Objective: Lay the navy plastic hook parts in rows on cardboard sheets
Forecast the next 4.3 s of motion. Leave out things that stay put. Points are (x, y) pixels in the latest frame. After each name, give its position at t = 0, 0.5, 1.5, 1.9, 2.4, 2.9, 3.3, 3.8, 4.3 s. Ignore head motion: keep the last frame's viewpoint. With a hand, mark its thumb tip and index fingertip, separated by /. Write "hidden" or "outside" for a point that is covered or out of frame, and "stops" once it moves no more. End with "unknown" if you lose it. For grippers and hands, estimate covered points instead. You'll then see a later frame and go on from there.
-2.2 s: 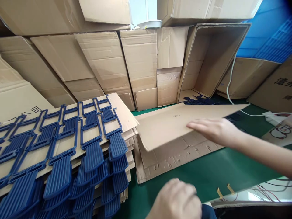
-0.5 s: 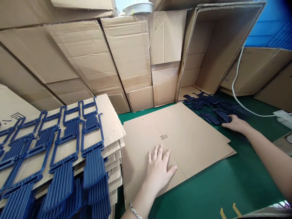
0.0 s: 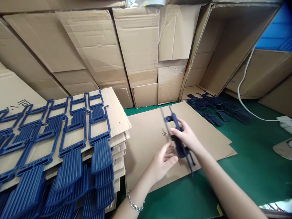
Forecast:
cardboard sheet marked FSC: (173, 143) (173, 143) (185, 141) stops
navy plastic hook part: (169, 129) (161, 134) (172, 134) (151, 129) (145, 129) (144, 130) stops
navy plastic hook part: (181, 146) (179, 149) (191, 140) (193, 138) (179, 143) (170, 125) (168, 125) (166, 134) (155, 128)
left hand: (176, 155)/(171, 142) (163, 141)/(165, 143) (188, 179)/(174, 144) (167, 153)/(154, 139) (158, 150)/(148, 138) (158, 151)/(149, 139) (158, 151)/(148, 138) (158, 149)/(149, 137) (153, 148)/(147, 139)
right hand: (172, 129)/(175, 119) (171, 131)/(167, 129) (185, 122)/(182, 122) (192, 118)/(185, 121) (187, 123)/(189, 123) (179, 132)/(183, 132) (175, 136)/(174, 131) (172, 136)/(168, 129) (158, 140)/(155, 132)

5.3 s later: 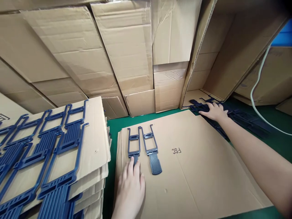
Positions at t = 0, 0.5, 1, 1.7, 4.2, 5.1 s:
navy plastic hook part: hidden hidden hidden (224, 96) (223, 170) (221, 181)
navy plastic hook part: hidden hidden hidden (226, 101) (210, 148) (203, 175)
navy plastic hook part: hidden hidden hidden (227, 104) (202, 136) (186, 144)

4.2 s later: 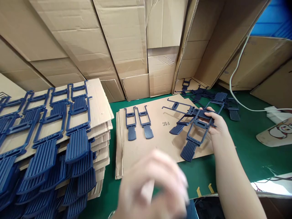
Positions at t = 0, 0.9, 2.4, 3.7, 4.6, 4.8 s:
navy plastic hook part: (197, 133) (194, 138) (190, 115) (173, 119) (160, 119) (158, 119)
navy plastic hook part: (189, 119) (182, 135) (189, 147) (178, 145) (173, 142) (168, 139)
navy plastic hook part: (185, 111) (171, 115) (168, 167) (162, 163) (161, 162) (161, 157)
navy plastic hook part: hidden hidden (164, 179) (162, 178) (162, 177) (161, 173)
right hand: (205, 115)/(209, 109) (193, 116)/(192, 110) (186, 114)/(187, 112) (172, 129)/(170, 124) (164, 142)/(157, 133) (163, 142)/(156, 134)

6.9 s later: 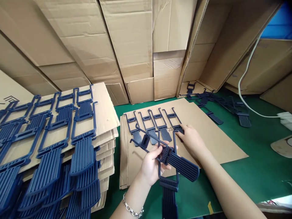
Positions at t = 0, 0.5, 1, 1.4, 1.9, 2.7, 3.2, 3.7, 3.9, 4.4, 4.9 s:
navy plastic hook part: (165, 155) (167, 159) (166, 191) (165, 195) (164, 200) (166, 204) (158, 160) (171, 137) (195, 113) (196, 118) (189, 121)
navy plastic hook part: (169, 178) (169, 184) (173, 214) (173, 213) (169, 217) (171, 218) (162, 181) (169, 172) (165, 166) (162, 158) (164, 157)
left hand: (162, 146)/(167, 141) (166, 151)/(172, 149) (179, 215)/outside outside outside outside (160, 150)/(166, 144) (167, 149)/(160, 144) (163, 145)/(157, 142) (157, 142)/(151, 138) (150, 140)/(149, 137)
right hand: (178, 130)/(180, 125) (174, 129)/(176, 123) (128, 152)/(126, 142) (124, 153)/(128, 138) (130, 147)/(128, 135) (134, 138)/(139, 126) (152, 121)/(153, 121) (182, 141)/(181, 143) (197, 123)/(195, 123) (197, 127)/(203, 125) (192, 132)/(195, 129)

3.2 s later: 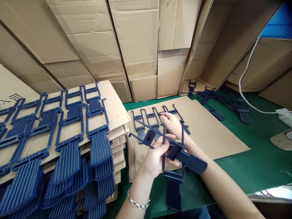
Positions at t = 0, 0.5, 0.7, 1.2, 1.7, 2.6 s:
navy plastic hook part: (163, 117) (169, 121) stops
navy plastic hook part: (172, 150) (179, 130) (200, 109) (199, 114) (193, 117) (194, 117)
navy plastic hook part: (173, 170) (179, 163) (174, 158) (171, 151) (172, 150) (163, 138)
left hand: (170, 143)/(175, 138) (175, 142)/(168, 138) (171, 139)/(165, 136) (165, 136)/(159, 133) (159, 134)/(157, 132) (154, 134)/(153, 131)
right hand: (159, 117)/(158, 117) (190, 134)/(187, 137) (201, 118)/(199, 119) (200, 123)/(205, 121) (195, 128)/(199, 125) (177, 147)/(163, 129)

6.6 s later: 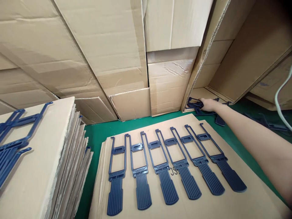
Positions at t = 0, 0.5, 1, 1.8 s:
bunch of navy plastic hook parts: (199, 106) (232, 94) hidden hidden
right hand: (200, 107)/(200, 100) (233, 89)/(231, 81) (286, 157)/(289, 147) unknown

